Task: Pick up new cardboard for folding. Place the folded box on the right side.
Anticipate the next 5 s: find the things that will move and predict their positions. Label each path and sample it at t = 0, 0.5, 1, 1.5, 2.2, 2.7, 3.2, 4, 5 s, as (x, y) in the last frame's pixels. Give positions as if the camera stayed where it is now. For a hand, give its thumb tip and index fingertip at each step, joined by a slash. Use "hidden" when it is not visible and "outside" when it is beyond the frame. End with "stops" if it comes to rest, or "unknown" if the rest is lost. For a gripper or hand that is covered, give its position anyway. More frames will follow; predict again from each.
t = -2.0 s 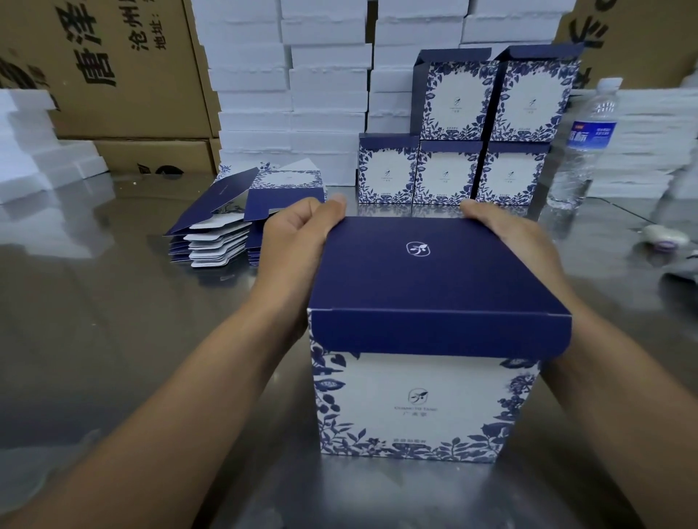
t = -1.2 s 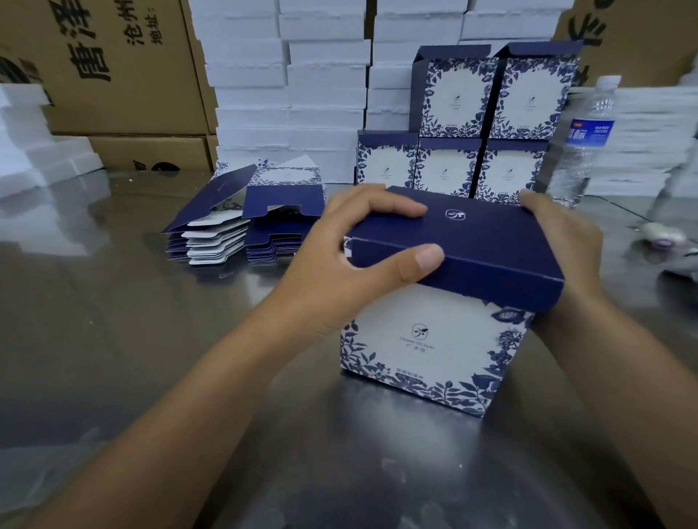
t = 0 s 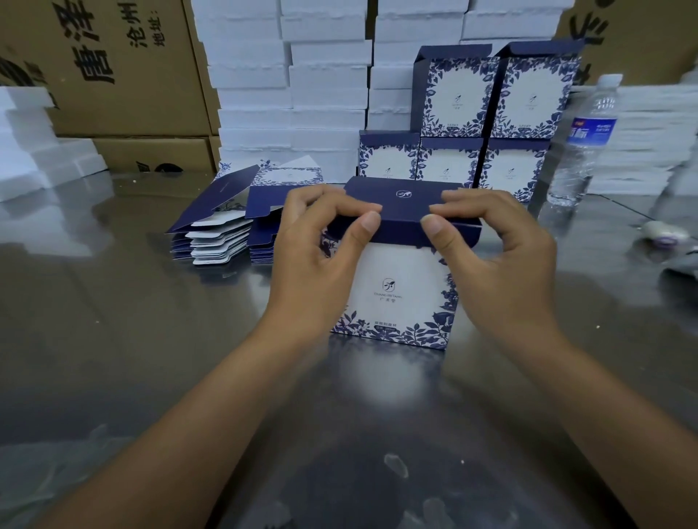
navy and white floral box: (399, 262) (401, 259) (399, 256) (398, 254) (427, 238) (408, 90) (402, 92) stops
navy and white floral cardboard box blank: (249, 196) (249, 196) (249, 196) (249, 196) (249, 196) (249, 196) (249, 196) (249, 196) (369, 180)
left hand: (372, 211)/(380, 206) (350, 203)/(361, 197) (341, 202)/(353, 192) (342, 203)/(352, 199) (407, 252)/(400, 201) (364, 246)/(369, 276) unknown
right hand: (427, 214)/(434, 206) (443, 206)/(446, 201) (457, 197)/(455, 197) (466, 194)/(451, 194) (387, 266)/(478, 177) (375, 121)/(449, 14) unknown

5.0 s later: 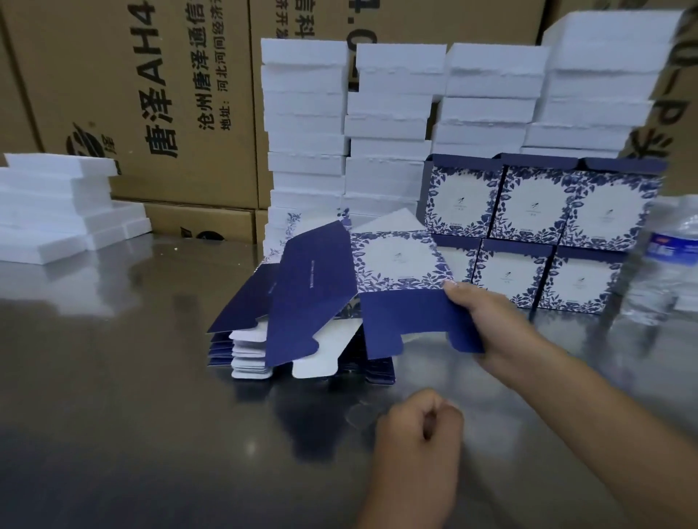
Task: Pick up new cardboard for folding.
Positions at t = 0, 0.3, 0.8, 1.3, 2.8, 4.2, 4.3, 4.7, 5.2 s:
navy and white floral cardboard box blank: (447, 300) (511, 304) (483, 375) (481, 392) (484, 473) (493, 479) (499, 481) outside outside

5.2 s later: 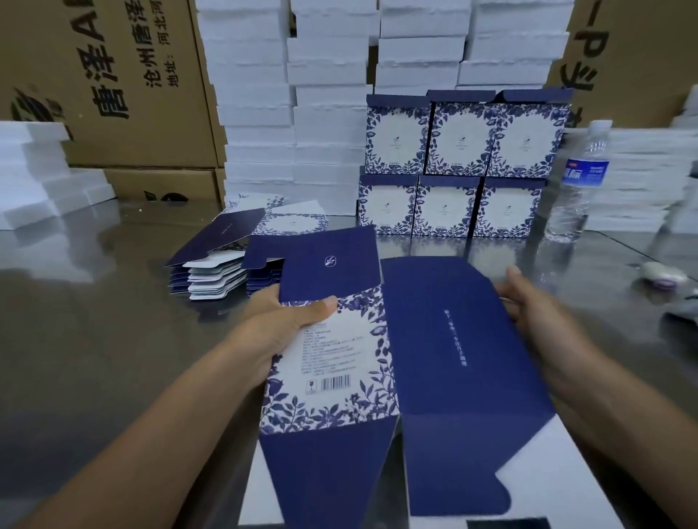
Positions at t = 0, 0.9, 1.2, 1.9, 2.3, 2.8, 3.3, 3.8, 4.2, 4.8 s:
navy and white floral cardboard box blank: (398, 371) (403, 358) (400, 347) (400, 319) (391, 304) (408, 278) (387, 274) (391, 281) (378, 298) (405, 280)
left hand: (340, 305)/(328, 293) (293, 266)/(293, 307) (286, 263)/(301, 301) (292, 261)/(317, 288) (291, 267)/(310, 293) (298, 263)/(320, 292) (290, 273)/(311, 299) (299, 274)/(306, 302) (294, 252)/(337, 269) (360, 337)/(351, 274)
right hand: (501, 261)/(470, 290) (487, 270)/(462, 300) (480, 280)/(471, 318) (482, 283)/(466, 317) (479, 278)/(458, 298) (490, 277)/(467, 304) (474, 287)/(456, 326) (470, 290)/(473, 325) (428, 361)/(427, 286) (461, 294)/(445, 302)

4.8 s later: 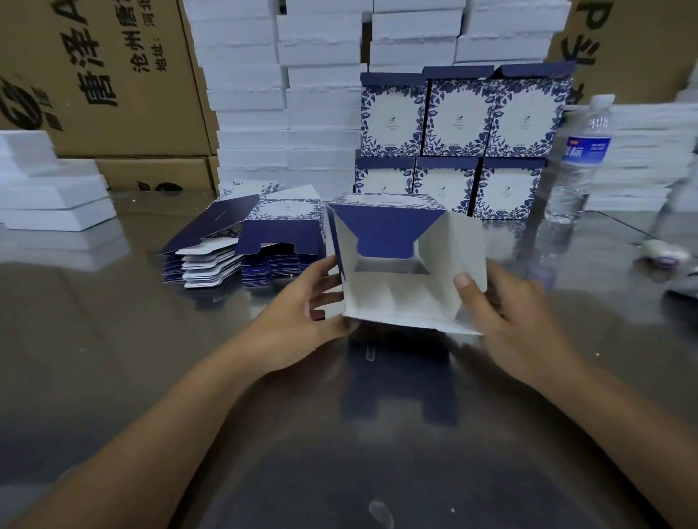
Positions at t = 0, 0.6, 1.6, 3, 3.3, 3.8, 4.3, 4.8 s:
navy and white floral cardboard box blank: (401, 262) (397, 251) (388, 230) (420, 213) (393, 224) (401, 223) (401, 232) (402, 248)
left hand: (357, 321)/(346, 257) (349, 276)/(343, 241) (347, 268)/(350, 241) (388, 283)/(377, 320) (394, 293)/(393, 322) (413, 294)/(417, 333) (397, 303)/(384, 327) (348, 272)/(324, 250)
right hand: (459, 274)/(442, 283) (467, 260)/(451, 290) (432, 276)/(434, 309) (417, 276)/(438, 331) (408, 282)/(425, 339) (408, 283)/(417, 341) (421, 281)/(430, 291) (426, 279)/(456, 230)

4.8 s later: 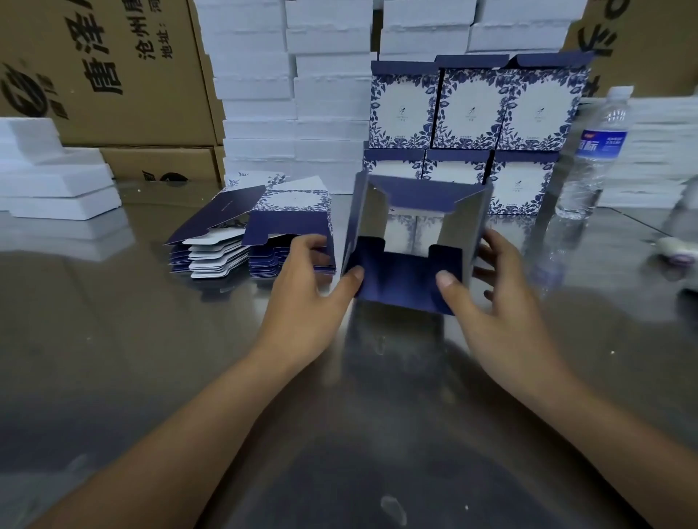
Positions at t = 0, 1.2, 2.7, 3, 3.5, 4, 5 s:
navy and white floral cardboard box blank: (414, 240) (407, 267) (405, 257) (405, 257) (390, 254) (408, 263) (423, 283)
left hand: (359, 264)/(334, 241) (366, 242)/(362, 228) (375, 244)/(365, 220) (375, 243)/(365, 220) (330, 222)/(341, 223) (350, 227)/(361, 225) (363, 242)/(338, 282)
right hand: (439, 272)/(471, 222) (456, 262)/(473, 267) (436, 289)/(470, 328) (434, 305)/(470, 338) (420, 321)/(461, 338) (426, 291)/(472, 216) (479, 244)/(442, 235)

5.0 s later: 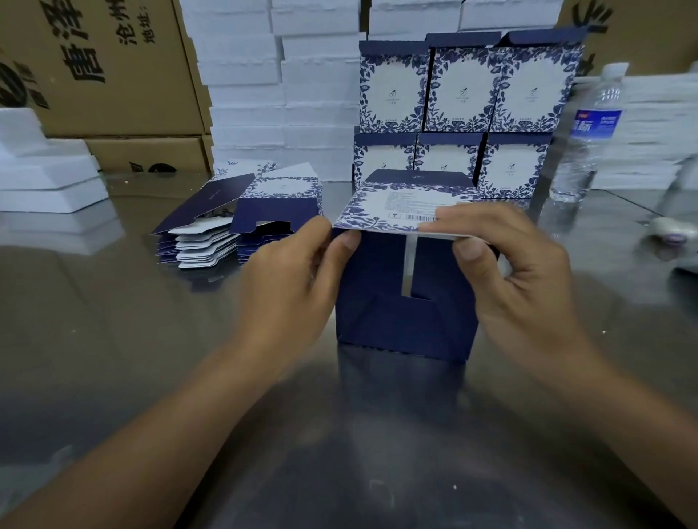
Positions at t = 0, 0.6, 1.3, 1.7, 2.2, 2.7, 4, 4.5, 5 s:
left hand: (348, 224)/(323, 266) (347, 228)/(315, 267) (372, 271)/(328, 292) (371, 276)/(326, 300) (365, 304)/(323, 323) (361, 321)/(332, 327) (403, 242)/(398, 246) (384, 237)/(370, 249) (361, 230)/(357, 233)
right hand: (465, 220)/(428, 214) (456, 227)/(417, 217) (467, 221)/(424, 216) (464, 222)/(425, 216) (461, 222)/(425, 216) (472, 221)/(426, 218) (426, 240)/(418, 243) (429, 238)/(421, 238) (446, 230)/(440, 222)

